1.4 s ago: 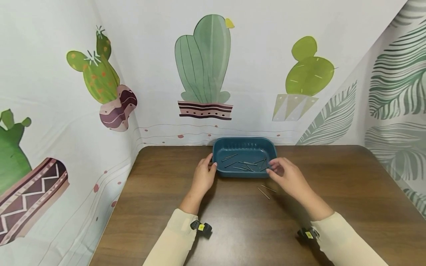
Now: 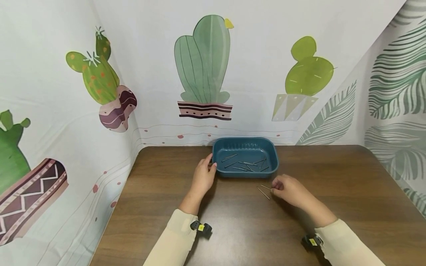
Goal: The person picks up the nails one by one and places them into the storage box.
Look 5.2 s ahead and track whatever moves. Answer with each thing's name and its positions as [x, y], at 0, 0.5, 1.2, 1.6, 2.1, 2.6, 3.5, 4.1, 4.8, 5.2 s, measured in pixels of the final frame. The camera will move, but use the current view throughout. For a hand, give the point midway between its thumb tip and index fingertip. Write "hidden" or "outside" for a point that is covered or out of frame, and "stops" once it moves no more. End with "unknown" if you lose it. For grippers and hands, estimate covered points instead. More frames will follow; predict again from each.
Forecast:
thin metal nail: [267, 188] [267, 189] [267, 188] [268, 186] [267, 184] [270, 184] [269, 178] [265, 170] [263, 162] [262, 156]
right hand: [275, 190] [275, 193] [276, 193] [276, 190] [277, 188] [277, 183] [273, 173] [270, 166] [267, 157] [266, 152]

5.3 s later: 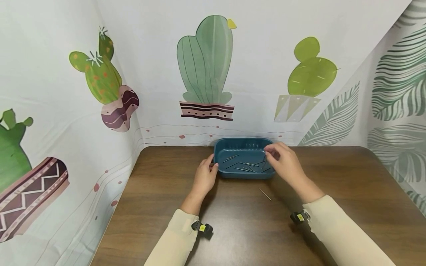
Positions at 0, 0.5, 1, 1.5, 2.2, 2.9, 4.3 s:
right hand: [268, 152] [266, 149] [265, 148] [263, 144] [265, 148] [266, 153] [272, 179]

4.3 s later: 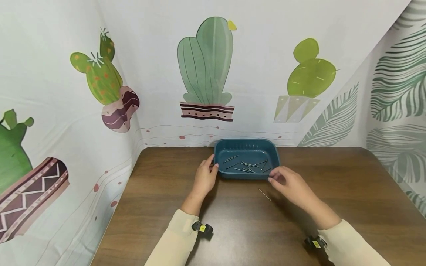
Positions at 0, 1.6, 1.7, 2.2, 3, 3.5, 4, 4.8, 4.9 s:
thin metal nail: [266, 195] [264, 196] [263, 196] [262, 195] [262, 191] [264, 191] [264, 185] [262, 172] [262, 169]
right hand: [272, 179] [274, 202] [274, 202] [273, 200] [271, 191] [270, 186] [269, 180] [268, 167] [267, 165]

